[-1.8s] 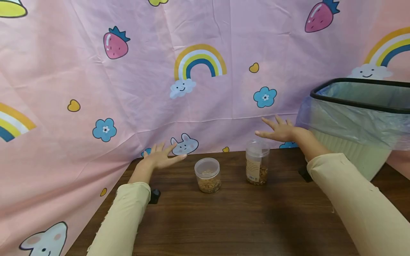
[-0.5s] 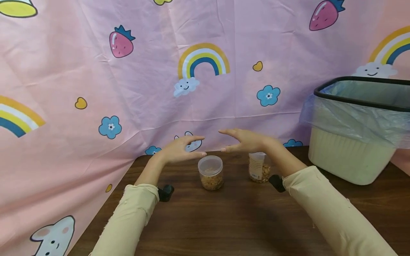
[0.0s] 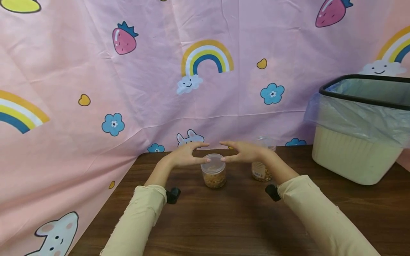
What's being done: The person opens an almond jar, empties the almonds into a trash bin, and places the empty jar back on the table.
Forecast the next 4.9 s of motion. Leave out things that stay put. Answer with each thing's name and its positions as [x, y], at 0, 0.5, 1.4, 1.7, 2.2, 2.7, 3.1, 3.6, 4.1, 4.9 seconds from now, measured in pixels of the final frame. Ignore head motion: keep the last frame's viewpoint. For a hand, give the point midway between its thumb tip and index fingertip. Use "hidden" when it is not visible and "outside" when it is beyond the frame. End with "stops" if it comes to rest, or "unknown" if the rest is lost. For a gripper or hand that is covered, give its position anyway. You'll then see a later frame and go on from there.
short clear plastic almond jar: [214, 174] [214, 174] [214, 173] [214, 173] [215, 172] [218, 169] [220, 169] [220, 165] [222, 162] [225, 162]
left hand: [204, 152] [203, 158] [206, 163] [206, 163] [206, 162] [209, 160] [210, 162] [209, 162] [210, 159] [211, 159]
right hand: [213, 150] [214, 157] [215, 166] [214, 166] [214, 165] [215, 164] [216, 164] [215, 161] [215, 160] [219, 159]

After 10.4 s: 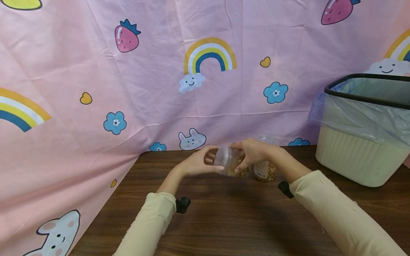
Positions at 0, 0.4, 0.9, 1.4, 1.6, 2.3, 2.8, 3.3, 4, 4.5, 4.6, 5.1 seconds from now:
round clear plastic jar lid: [223, 161] [222, 160] [222, 161] [222, 161] [222, 161] [222, 162] [221, 161] [219, 163] [210, 172] [208, 177] [207, 178] [200, 184]
left hand: [215, 157] [216, 158] [214, 157] [217, 159] [216, 158] [215, 157] [217, 160] [215, 159] [205, 168] [201, 173] [200, 173] [189, 182]

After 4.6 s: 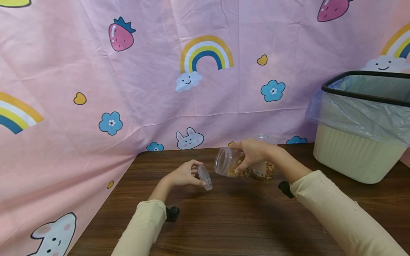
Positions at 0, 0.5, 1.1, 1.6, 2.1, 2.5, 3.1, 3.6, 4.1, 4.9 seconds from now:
short clear plastic almond jar: [233, 163] [232, 163] [232, 164] [232, 164] [231, 162] [231, 157] [237, 140] [253, 126] [275, 116] [302, 94]
round clear plastic jar lid: [204, 178] [197, 184] [197, 188] [197, 188] stops
left hand: [198, 173] [187, 182] [186, 188] [187, 189] [186, 189] [189, 182] [199, 161] [212, 144] [226, 134] [256, 117]
right hand: [225, 158] [224, 159] [224, 160] [224, 160] [224, 158] [225, 152] [231, 135] [245, 122] [266, 110] [295, 88]

